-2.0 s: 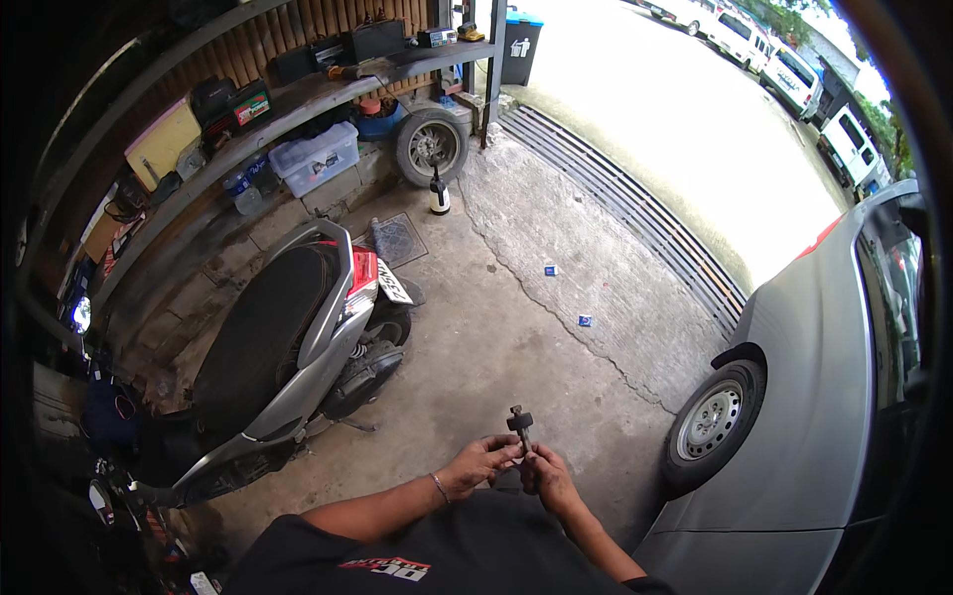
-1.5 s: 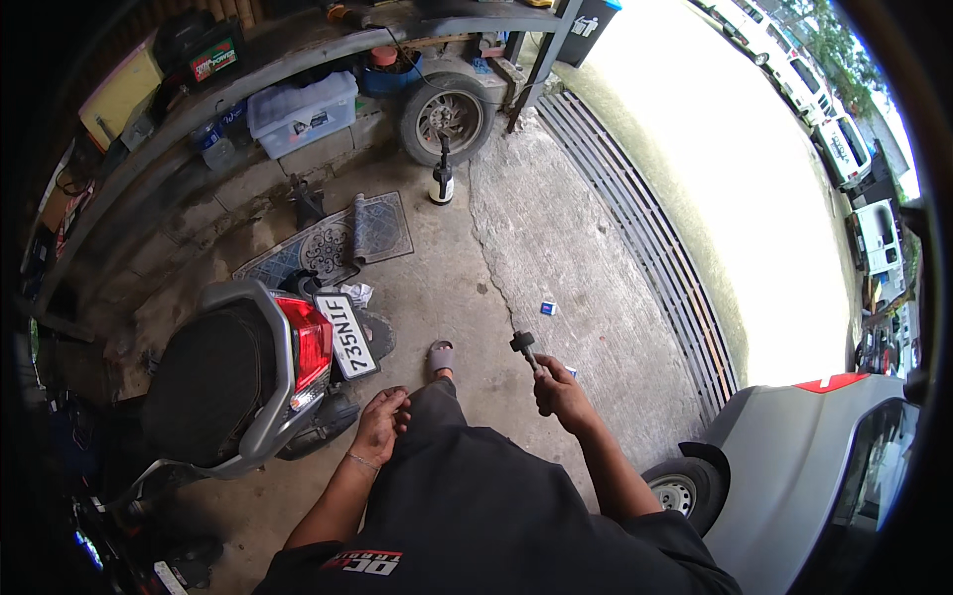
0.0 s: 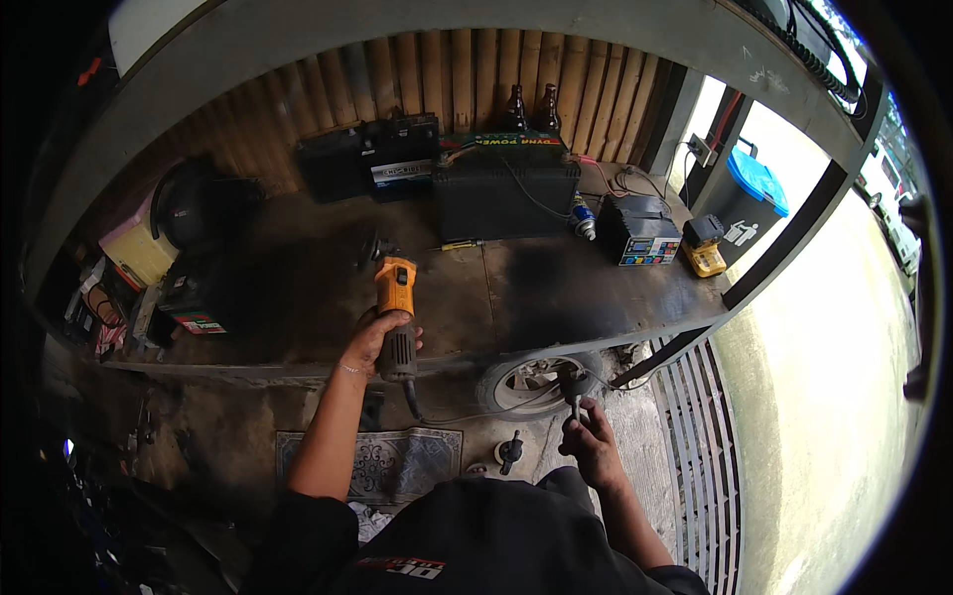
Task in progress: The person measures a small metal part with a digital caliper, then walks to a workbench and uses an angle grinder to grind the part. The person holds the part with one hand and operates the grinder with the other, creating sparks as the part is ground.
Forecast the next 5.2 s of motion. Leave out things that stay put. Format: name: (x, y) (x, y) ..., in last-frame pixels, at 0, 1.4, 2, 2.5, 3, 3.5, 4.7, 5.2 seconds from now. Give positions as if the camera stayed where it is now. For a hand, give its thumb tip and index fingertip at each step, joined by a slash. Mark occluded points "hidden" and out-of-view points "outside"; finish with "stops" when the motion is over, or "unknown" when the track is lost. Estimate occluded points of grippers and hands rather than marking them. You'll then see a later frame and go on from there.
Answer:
metal bolt with black round bushing: (575, 391) (642, 431) (632, 477) (565, 340) (541, 308) (557, 308) (546, 304) (539, 298)
orange angle grinder: (395, 305) (648, 427) (450, 323) (459, 339) (457, 345) (469, 344) (467, 311) (462, 309)
left hand: (406, 321)/(408, 311) (592, 469)/(594, 442) (431, 368)/(419, 314) (449, 382)/(431, 333) (457, 393)/(442, 344) (464, 392)/(463, 372) (471, 350)/(472, 350) (474, 352)/(475, 350)
right hand: (572, 425)/(574, 406) (635, 443)/(613, 435) (634, 486)/(628, 482) (581, 373)/(581, 350) (557, 330)/(554, 308) (572, 325)/(563, 316) (561, 325)/(560, 308) (556, 310)/(557, 304)

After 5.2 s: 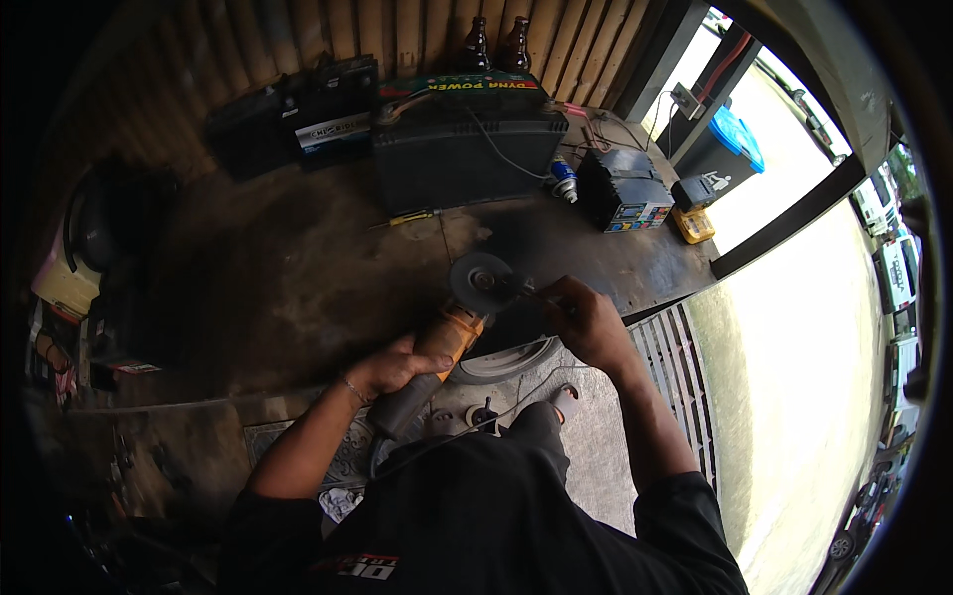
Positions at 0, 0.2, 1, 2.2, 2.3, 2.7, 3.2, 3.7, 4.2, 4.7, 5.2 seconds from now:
right hand: (549, 307)/(548, 297) (554, 306)/(557, 302) (549, 302)/(556, 302) (548, 313)/(554, 312) (551, 313)/(554, 311) (555, 310)/(555, 309) (555, 310)/(552, 306) (545, 316)/(548, 312) stops

